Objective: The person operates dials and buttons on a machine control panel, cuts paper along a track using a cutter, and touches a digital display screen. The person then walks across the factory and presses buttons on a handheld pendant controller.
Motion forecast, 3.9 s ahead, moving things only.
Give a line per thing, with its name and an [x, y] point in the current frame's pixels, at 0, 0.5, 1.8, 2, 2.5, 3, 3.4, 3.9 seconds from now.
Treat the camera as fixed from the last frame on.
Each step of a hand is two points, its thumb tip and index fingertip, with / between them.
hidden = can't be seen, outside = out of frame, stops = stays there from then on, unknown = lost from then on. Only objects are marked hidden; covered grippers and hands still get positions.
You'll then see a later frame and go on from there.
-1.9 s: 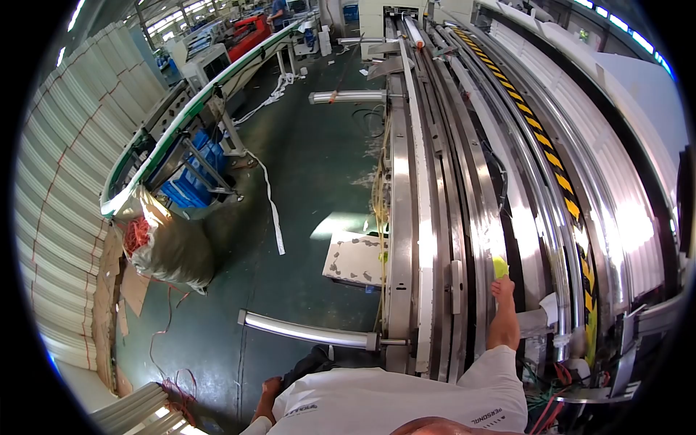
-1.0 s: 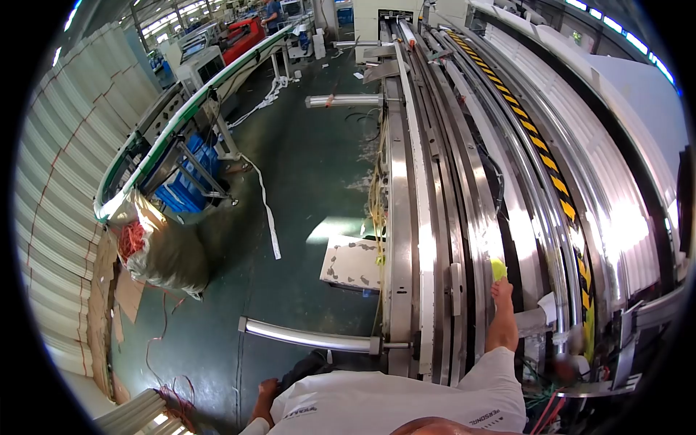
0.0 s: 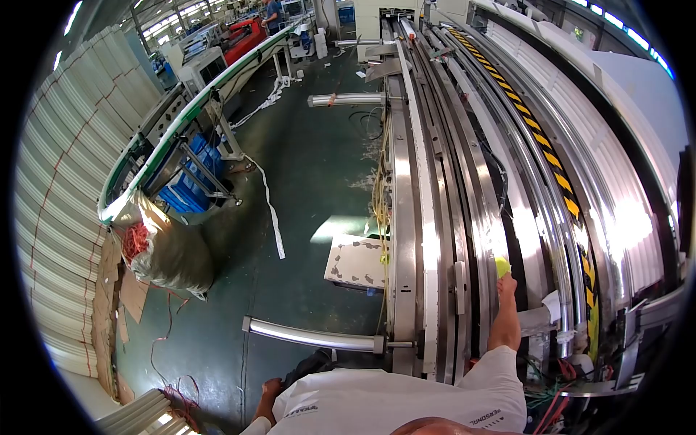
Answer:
left hand: [287, 384]/[282, 379] [283, 384]/[277, 378] [267, 386]/[261, 384] [271, 398]/[263, 392] [270, 390]/[267, 388] [255, 383]/[255, 380] [268, 406]/[269, 405] outside
right hand: [506, 271]/[502, 278] [505, 271]/[502, 279] [498, 276]/[497, 284] [494, 273]/[494, 280] [499, 286]/[496, 291] [340, 423]/[342, 419] outside outside

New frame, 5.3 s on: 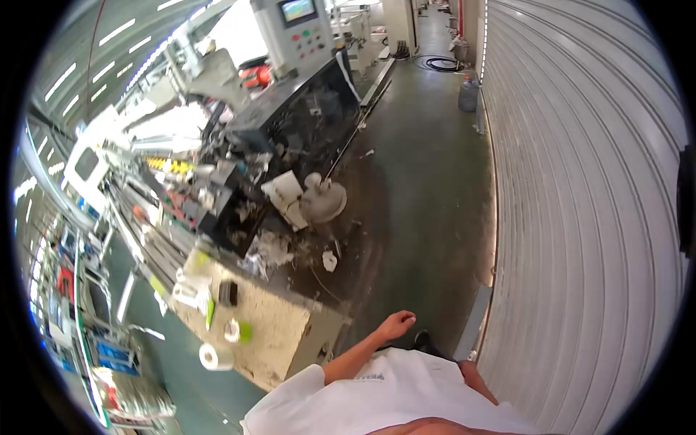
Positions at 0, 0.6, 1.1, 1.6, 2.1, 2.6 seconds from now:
left hand: [412, 319]/[412, 316] [411, 188]/[409, 193] [394, 91]/[393, 92] [328, 11]/[325, 10] [315, 12]/[312, 13] [382, 39]/[381, 39]
right hand: [456, 366]/[455, 367] [482, 245]/[480, 248] [461, 155]/[461, 156] [434, 102]/[434, 103] [429, 116]/[430, 118] [435, 121]/[434, 122]

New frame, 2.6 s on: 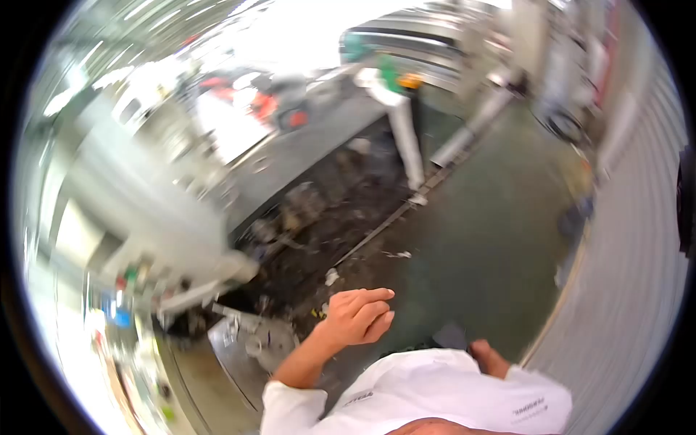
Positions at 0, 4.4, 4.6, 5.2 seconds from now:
left hand: [387, 308]/[382, 310] [564, 50]/[564, 50] [570, 50]/[569, 51] [572, 48]/[569, 48]
right hand: [468, 349]/[466, 348] [583, 64]/[584, 65] [583, 64]/[584, 65] [582, 48]/[582, 48]

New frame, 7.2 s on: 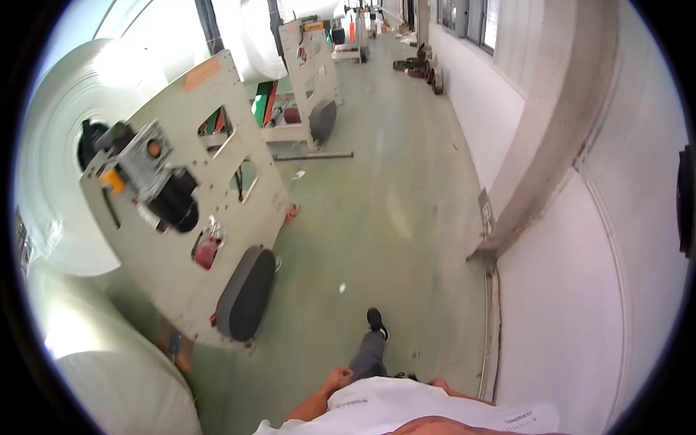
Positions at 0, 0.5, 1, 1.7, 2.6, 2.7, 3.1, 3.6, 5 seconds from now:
left hand: [353, 373]/[352, 373] [375, 235]/[372, 239] [376, 142]/[377, 147] [368, 78]/[367, 80] [351, 57]/[352, 59] [351, 51]/[350, 53] [352, 38]/[348, 37] [348, 39]/[346, 39] [350, 31]/[346, 30]
right hand: [424, 388]/[424, 387] [429, 225]/[429, 225] [423, 152]/[422, 154] [402, 90]/[402, 90] [364, 41]/[366, 39] [358, 35]/[360, 33] [351, 31]/[347, 30] [348, 29]/[344, 28] [350, 24]/[347, 24]

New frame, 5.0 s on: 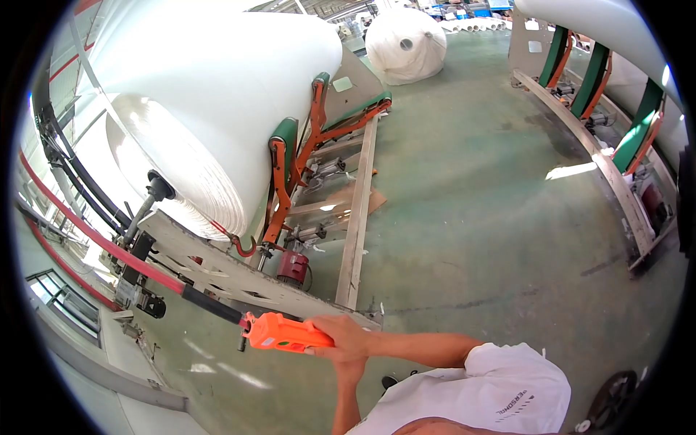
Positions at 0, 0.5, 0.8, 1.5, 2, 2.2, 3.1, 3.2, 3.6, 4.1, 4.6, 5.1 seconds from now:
orange pendant controller: [294, 335] [291, 338] [291, 343] [287, 355] [286, 361] [285, 362] [283, 354] [284, 356] [277, 355] [280, 363] stops
right hand: [311, 351]/[309, 327] [309, 355]/[308, 331] [309, 360]/[308, 336] [303, 373]/[303, 351] [304, 377]/[303, 354] [305, 378]/[303, 355] [301, 372]/[301, 351] [299, 369]/[299, 351] [286, 364]/[285, 349] [286, 372]/[290, 357] stops

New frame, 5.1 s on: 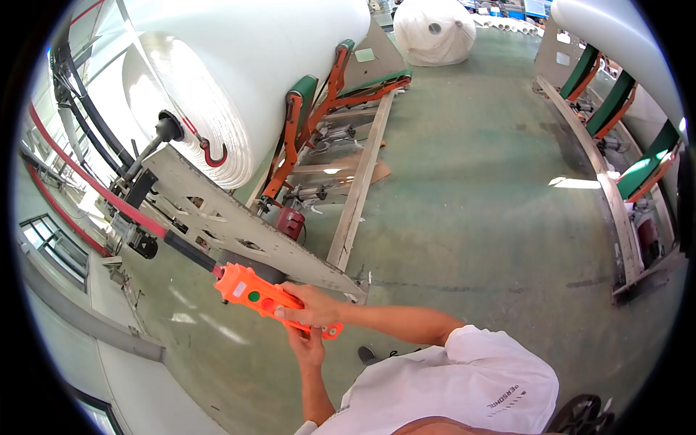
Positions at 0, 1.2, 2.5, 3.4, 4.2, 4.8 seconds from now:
orange pendant controller: [273, 302] [298, 291] [313, 299] [310, 306] [311, 307] [333, 293]
left hand: [316, 323]/[293, 306] [335, 321]/[316, 305] [347, 327]/[332, 312] [347, 333]/[333, 318] [350, 332]/[334, 316] [369, 330]/[355, 314]
right hand: [278, 313]/[283, 300] [302, 299]/[292, 286] [330, 323]/[313, 290] [328, 327]/[313, 292] [331, 328]/[314, 292] [343, 309]/[335, 285]

